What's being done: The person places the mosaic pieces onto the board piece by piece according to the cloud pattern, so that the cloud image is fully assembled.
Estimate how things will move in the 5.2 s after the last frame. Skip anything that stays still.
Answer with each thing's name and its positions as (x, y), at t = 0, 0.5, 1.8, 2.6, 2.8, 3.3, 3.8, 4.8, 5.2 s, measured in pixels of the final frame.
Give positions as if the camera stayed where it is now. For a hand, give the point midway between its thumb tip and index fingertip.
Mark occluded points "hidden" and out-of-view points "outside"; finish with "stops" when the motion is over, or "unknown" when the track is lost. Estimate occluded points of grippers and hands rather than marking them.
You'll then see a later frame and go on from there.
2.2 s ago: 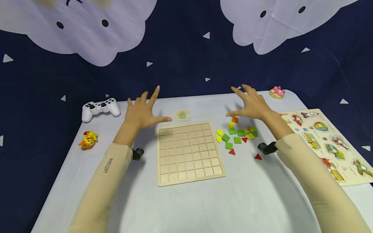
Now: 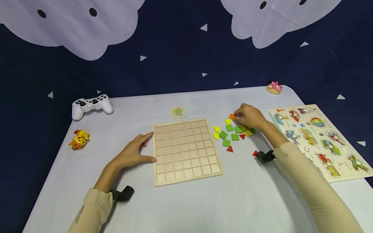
orange square mosaic tile: (232, 116) (234, 117) (190, 131) (181, 133) stops
right hand: (235, 118) (237, 119) (192, 132) (183, 133) (182, 134) (194, 129) (227, 120) stops

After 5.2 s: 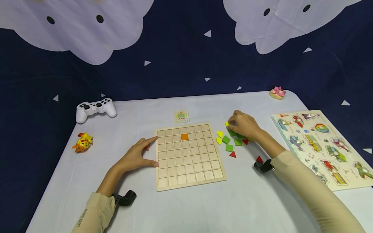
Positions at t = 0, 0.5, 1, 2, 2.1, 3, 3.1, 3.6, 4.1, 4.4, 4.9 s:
yellow quarter-circle mosaic tile: (227, 124) (226, 124) (217, 126) (197, 132) (195, 133) (190, 135) stops
right hand: (229, 126) (227, 127) (218, 128) (197, 135) (196, 135) (192, 138) (193, 138) (209, 131) (221, 132) stops

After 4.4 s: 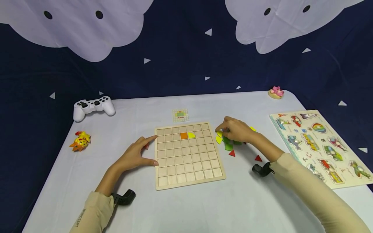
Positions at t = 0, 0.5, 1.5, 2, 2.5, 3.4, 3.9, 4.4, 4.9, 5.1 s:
yellow quarter-circle mosaic tile: (219, 133) (218, 131) (219, 131) (210, 133) (203, 138) (199, 140) stops
right hand: (221, 133) (220, 132) (221, 134) (211, 136) (204, 140) (201, 143) (215, 133) (220, 139) (221, 137) (221, 135)

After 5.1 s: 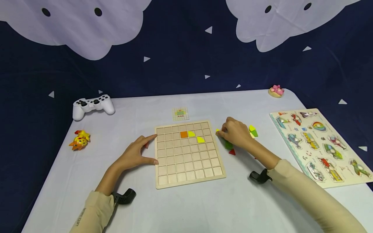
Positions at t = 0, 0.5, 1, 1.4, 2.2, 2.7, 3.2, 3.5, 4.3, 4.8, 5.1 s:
yellow quarter-circle mosaic tile: (218, 131) (218, 132) (218, 131) (217, 132) (219, 132) (217, 132) (209, 140) (205, 144) (202, 145) stops
right hand: (221, 134) (219, 133) (218, 134) (218, 130) (221, 133) (218, 134) (210, 142) (206, 147) (203, 149) (204, 147) (213, 144)

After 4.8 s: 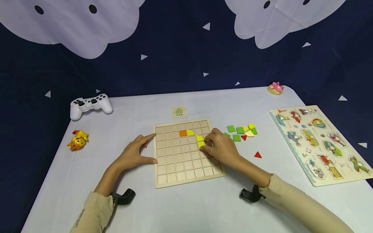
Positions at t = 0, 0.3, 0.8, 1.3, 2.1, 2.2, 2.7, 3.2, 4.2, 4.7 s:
yellow quarter-circle mosaic tile: (249, 133) (249, 133) (249, 133) (248, 134) (250, 135) (250, 136) (250, 139) (249, 140) (237, 138) (221, 137)
right hand: (204, 145) (212, 142) (244, 133) (253, 134) (253, 137) (253, 139) (255, 138) (253, 140) (241, 140) (224, 139)

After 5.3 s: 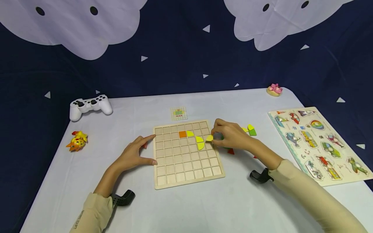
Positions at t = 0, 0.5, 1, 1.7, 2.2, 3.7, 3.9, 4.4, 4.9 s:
yellow quarter-circle mosaic tile: (209, 138) (198, 137) (189, 137) (177, 136) stops
right hand: (213, 140) (202, 138) (191, 138) (180, 137) (176, 136) (208, 128) (221, 127) (245, 125) (250, 126)

